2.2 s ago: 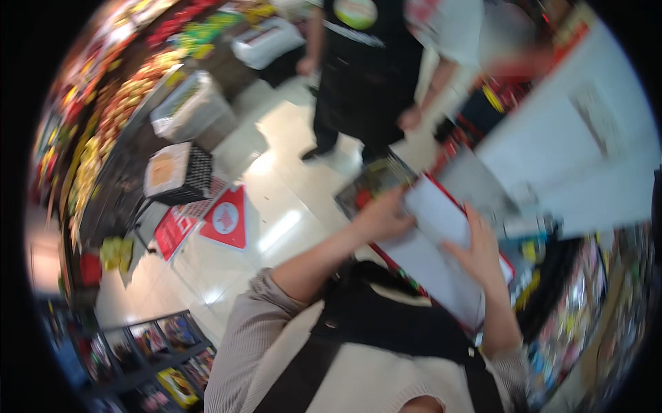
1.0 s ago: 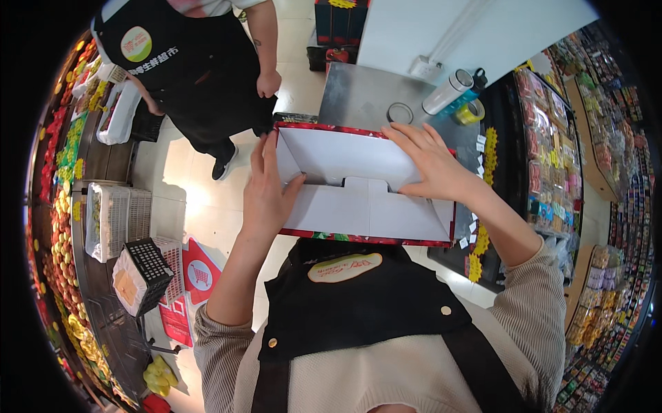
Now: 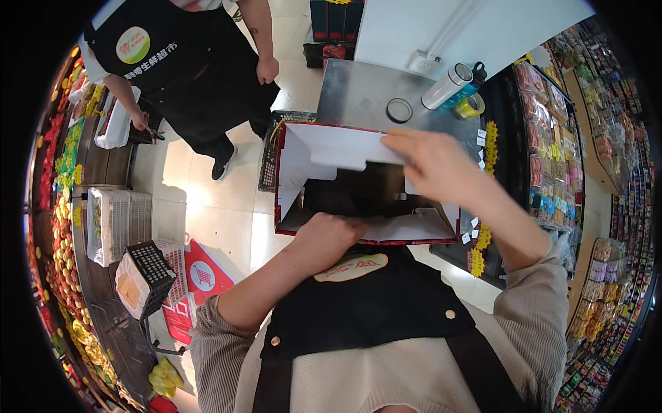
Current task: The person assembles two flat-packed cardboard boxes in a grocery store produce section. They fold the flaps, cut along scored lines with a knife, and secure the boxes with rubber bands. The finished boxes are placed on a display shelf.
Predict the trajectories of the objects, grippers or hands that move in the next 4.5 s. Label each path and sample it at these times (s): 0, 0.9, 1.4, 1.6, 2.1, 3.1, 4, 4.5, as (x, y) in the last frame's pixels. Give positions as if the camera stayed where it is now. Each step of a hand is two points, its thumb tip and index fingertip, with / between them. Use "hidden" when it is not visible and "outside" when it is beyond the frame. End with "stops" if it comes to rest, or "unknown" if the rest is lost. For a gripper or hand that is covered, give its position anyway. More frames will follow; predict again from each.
red pomegranate gift box with white flaps: (364, 184) (210, 253) (206, 363) (205, 372) (170, 384) outside outside outside
left hand: (352, 244)/(358, 231) (159, 310)/(168, 311) (197, 391)/(201, 388) (200, 404)/(207, 400) outside outside outside outside
right hand: (414, 166)/(389, 139) (170, 302)/(122, 311) (220, 370)/(203, 355) (211, 388)/(201, 376) (152, 397)/(147, 388) unknown

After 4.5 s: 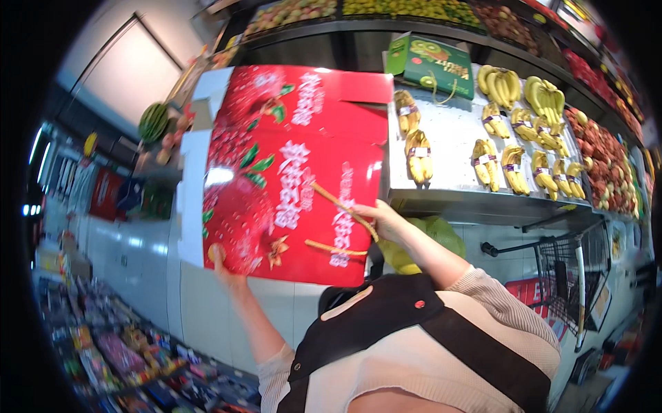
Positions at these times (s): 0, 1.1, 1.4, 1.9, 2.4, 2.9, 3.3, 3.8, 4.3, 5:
red pomegranate gift box with white flaps: (290, 173) (435, 93) (445, 117) (434, 75) (417, 30) (412, 9) stops
green grape gift box: outside outside outside outside outside outside (446, 22) (425, 54) (437, 52) (421, 55)
left hand: (213, 249)/(215, 239) (303, 42)/(307, 45) (344, 0)/(345, 3) outside outside outside (420, 25)/(421, 30) (428, 35)/(420, 38) (395, 57)/(391, 58) (423, 24)/(447, 34)
right hand: (355, 209)/(347, 203) (445, 114)/(445, 116) (446, 136)/(456, 156) (417, 72)/(433, 71) (401, 33)/(419, 29) outside outside (369, 11)/(387, 31) (410, 2)/(433, 14) (406, 22)/(425, 41)

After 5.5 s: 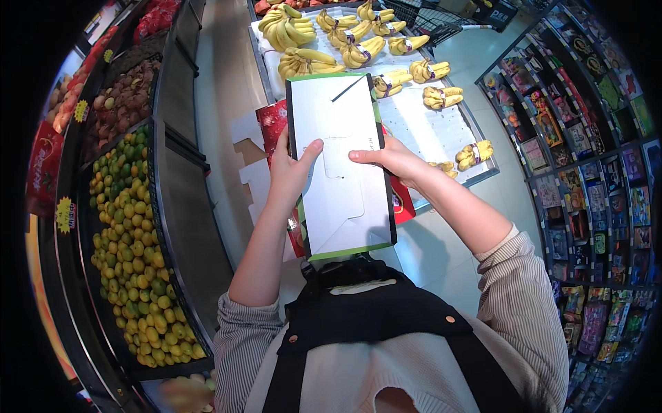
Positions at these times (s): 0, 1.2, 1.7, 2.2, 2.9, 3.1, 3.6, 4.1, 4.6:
green grape gift box: (339, 165) (342, 166) (356, 161) (347, 165) (331, 160) (334, 166) (356, 159) (382, 137) (333, 173)
left hand: (321, 141)/(293, 126) (319, 159)/(288, 132) (372, 206)/(320, 173) (311, 197)/(289, 176) (280, 179)/(270, 168) (274, 181)/(269, 194) (273, 175)/(279, 182) (381, 157)/(363, 149) (279, 231)/(287, 243)
right hand: (350, 156)/(347, 139) (322, 155)/(330, 144) (319, 134)/(323, 135) (322, 120)/(339, 120) (302, 117)/(287, 107) (320, 120)/(298, 98) (470, 77)/(441, 104) (521, 17)/(474, 50) (268, 128)/(289, 132)

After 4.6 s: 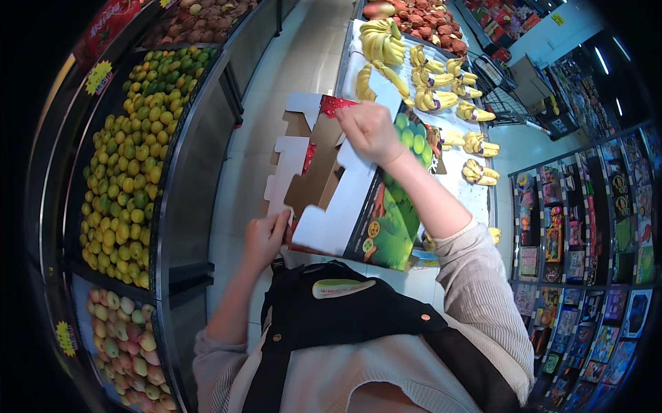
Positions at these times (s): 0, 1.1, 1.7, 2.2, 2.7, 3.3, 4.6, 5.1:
green grape gift box: (367, 186) (351, 165) (328, 187) (316, 179) (325, 168) (370, 190) (424, 197) (444, 222)
left hand: (287, 210)/(287, 225) (258, 174)/(272, 178) (330, 231)/(340, 215) (358, 150)/(365, 143) (291, 205)/(316, 223) (278, 205)/(278, 204) (359, 241)/(362, 206) (412, 163)/(402, 152)
right hand: (338, 114)/(352, 129) (279, 133)/(293, 140) (324, 140)/(334, 152) (315, 136)/(326, 147) (297, 132)/(309, 137) (412, 139)/(419, 126) (399, 168)/(410, 160) (407, 179)/(415, 168)

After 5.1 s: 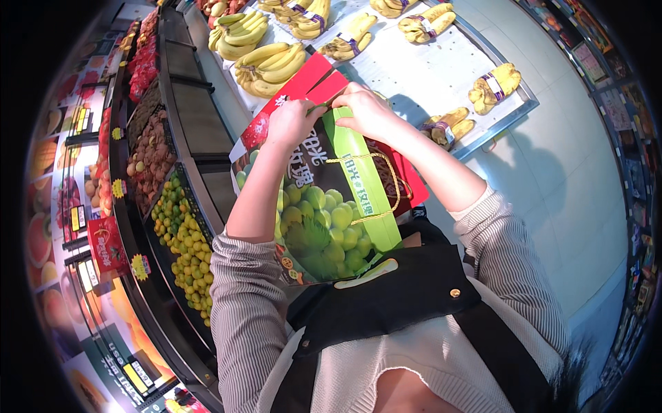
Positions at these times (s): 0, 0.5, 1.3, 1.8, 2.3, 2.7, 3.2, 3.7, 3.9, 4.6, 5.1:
green grape gift box: (326, 194) (335, 196) (332, 183) (341, 158) (316, 156) (295, 168) (301, 143) (272, 242) stops
red pomegranate gift box with red lid: (108, 245) (108, 245) (108, 245) (108, 245) (108, 245) (108, 245) (108, 245) (108, 253) (105, 249) (108, 248) (241, 178)
left hand: (323, 110)/(311, 108) (319, 113)/(317, 104) (333, 172)/(314, 145) (337, 130)/(325, 114) (342, 141)/(322, 121) (311, 162)/(305, 147) (136, 274)/(126, 288) (99, 279)/(107, 286) (101, 278)/(108, 273) (118, 314)/(115, 307) (174, 278)/(169, 243)
right hand: (338, 124)/(337, 105) (343, 115)/(346, 111) (355, 166)/(344, 147) (392, 162)/(403, 142) (385, 128)/(377, 108) (338, 156)/(338, 136) (362, 136)/(364, 112) (139, 187)/(136, 177) (102, 203)/(105, 197) (70, 215)/(72, 207) (199, 233)/(217, 191)

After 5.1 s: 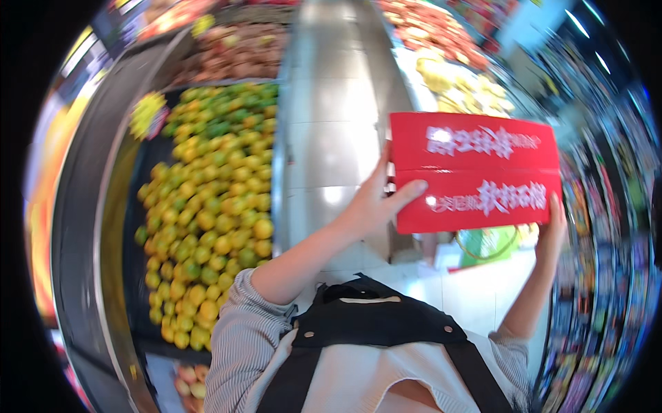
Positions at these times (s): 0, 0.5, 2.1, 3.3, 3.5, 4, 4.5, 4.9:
red pomegranate gift box with red lid: (474, 173) (455, 191) (450, 187) (472, 205) (472, 207) (476, 205) (463, 203) (493, 176)
left hand: (424, 183)/(392, 138) (448, 180)/(427, 149) (460, 179)/(455, 147) (491, 163)/(477, 160) (498, 177)/(483, 169) (515, 215)/(518, 210) (483, 216)/(465, 204) (540, 167)/(517, 159)
right hand: (554, 195)/(547, 186) (513, 209)/(516, 200) (471, 181)/(474, 182) (524, 243)/(521, 234) (523, 221)/(515, 224) (506, 234)/(496, 229) (515, 228)/(512, 221) (583, 177)/(574, 182)

